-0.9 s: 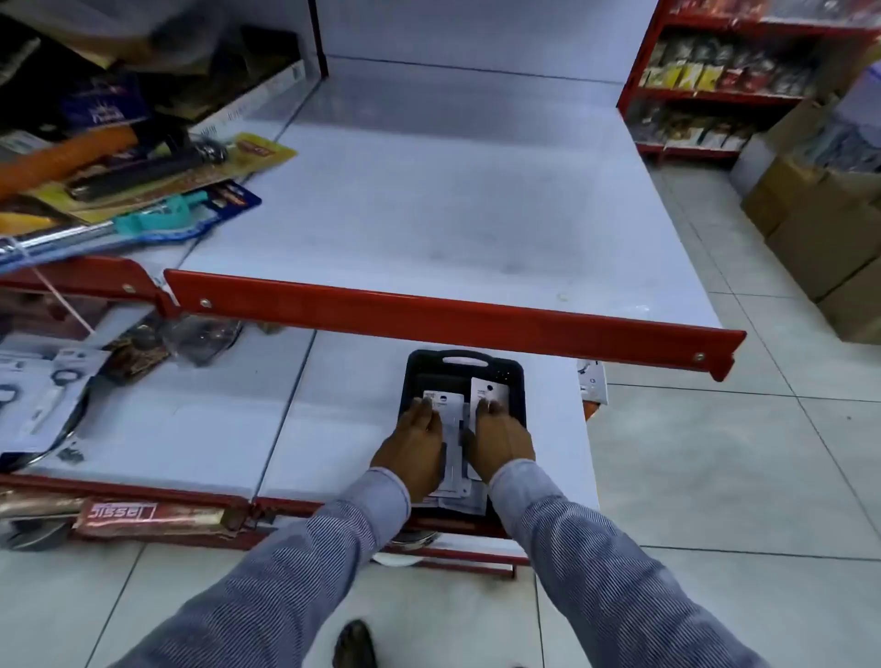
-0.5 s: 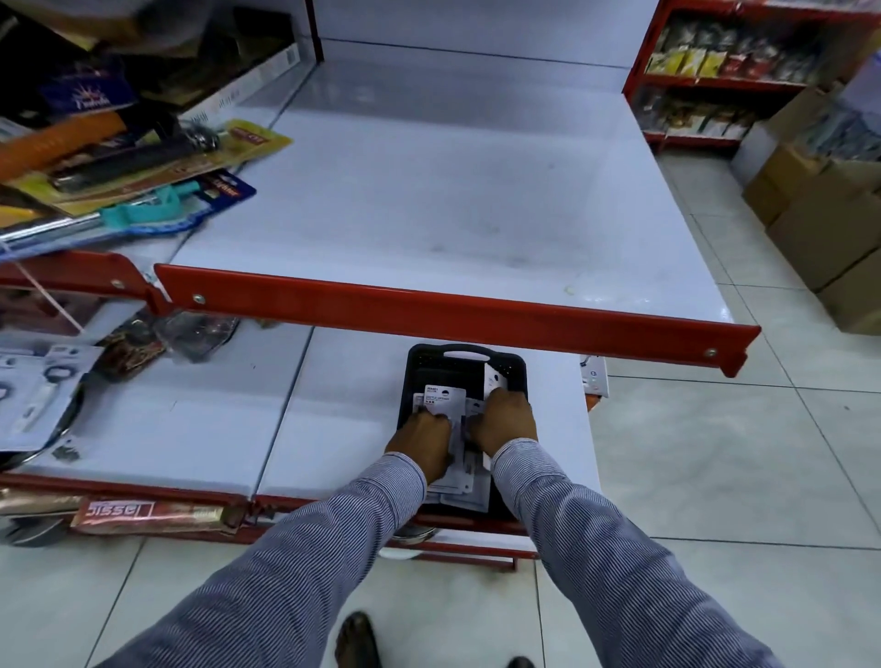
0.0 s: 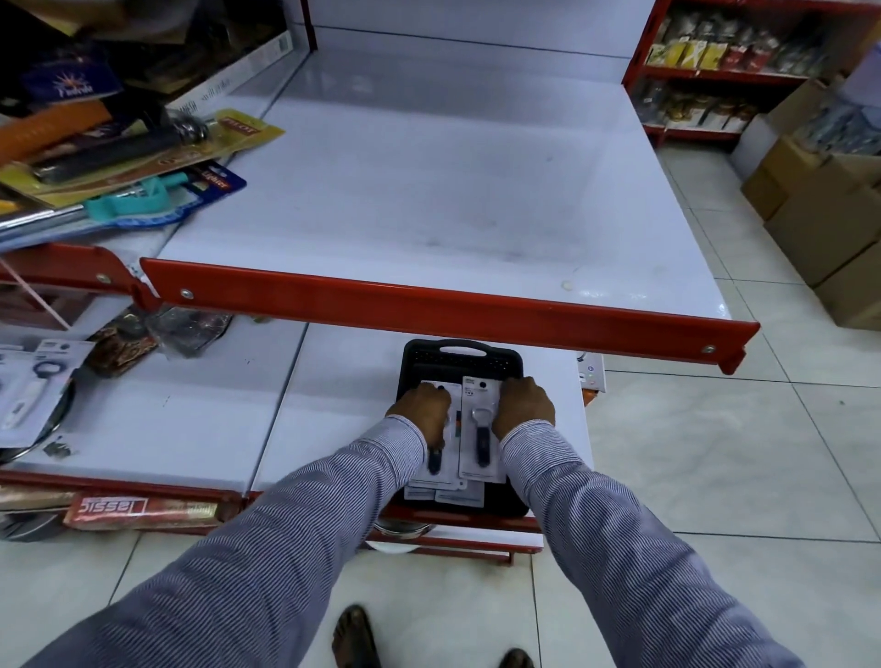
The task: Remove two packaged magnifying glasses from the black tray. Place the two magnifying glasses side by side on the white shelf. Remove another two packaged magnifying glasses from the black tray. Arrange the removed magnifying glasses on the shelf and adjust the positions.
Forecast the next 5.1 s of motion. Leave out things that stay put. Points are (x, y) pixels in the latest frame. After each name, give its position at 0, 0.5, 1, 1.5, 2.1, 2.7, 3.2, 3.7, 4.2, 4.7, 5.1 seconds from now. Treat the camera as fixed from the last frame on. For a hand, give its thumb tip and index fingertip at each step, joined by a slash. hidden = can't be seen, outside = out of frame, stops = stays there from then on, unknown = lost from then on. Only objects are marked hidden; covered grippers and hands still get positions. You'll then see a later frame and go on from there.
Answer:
packaged dark-handled magnifying glass: (438, 437) (436, 438) (430, 377) (411, 151) (435, 177) stops
packaged dark-handled magnifying glass: (482, 430) (484, 434) (507, 375) (617, 104) (503, 242) stops
packaged white-handled magnifying glass: hidden hidden (455, 465) (455, 465) (455, 465) (455, 465) (430, 443) (435, 440) (542, 298) (565, 216) (573, 236)
packaged white-handled magnifying glass: hidden hidden (509, 471) (509, 471) (509, 471) (509, 471) (468, 446) (476, 445) outside (694, 221) (702, 234)
left hand: (438, 440)/(438, 409) (428, 455)/(443, 375) (403, 425)/(456, 405) outside (423, 162)/(397, 113) (467, 455)/(475, 371) (418, 471)/(433, 382) (420, 430)/(446, 380) (473, 271)/(454, 218) (557, 150)/(549, 132) (575, 250)/(573, 185)
right hand: (499, 412)/(508, 398) (491, 412)/(483, 362) (505, 414)/(489, 409) outside (499, 151)/(509, 83) (532, 408)/(529, 348) (470, 481)/(474, 380) (478, 420)/(475, 385) (648, 255)/(625, 235) (667, 151)/(641, 150) (625, 236)/(615, 183)

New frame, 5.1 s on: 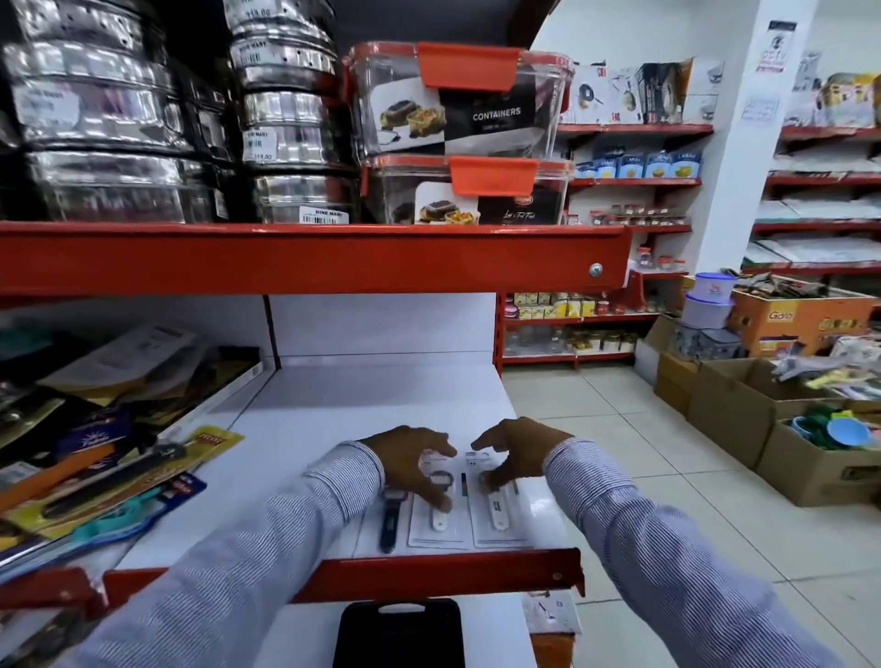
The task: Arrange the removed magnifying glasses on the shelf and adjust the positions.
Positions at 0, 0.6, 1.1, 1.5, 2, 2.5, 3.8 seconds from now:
packaged dark-handled magnifying glass: (307, 505) (307, 505) (307, 505) (307, 505) (307, 505) (308, 528) (312, 530)
packaged white-handled magnifying glass: (496, 497) (500, 511) (497, 511) (493, 510) (493, 515) (495, 516) (486, 524)
left hand: (450, 506)/(450, 452) (442, 537)/(450, 473) (445, 544)/(452, 477) (398, 535)/(405, 468) (379, 538)/(389, 470) (390, 534)/(398, 466) (328, 540)/(348, 472)
right hand: (484, 489)/(477, 448) (488, 527)/(479, 478) (488, 534)/(462, 468) (491, 536)/(452, 484) stops

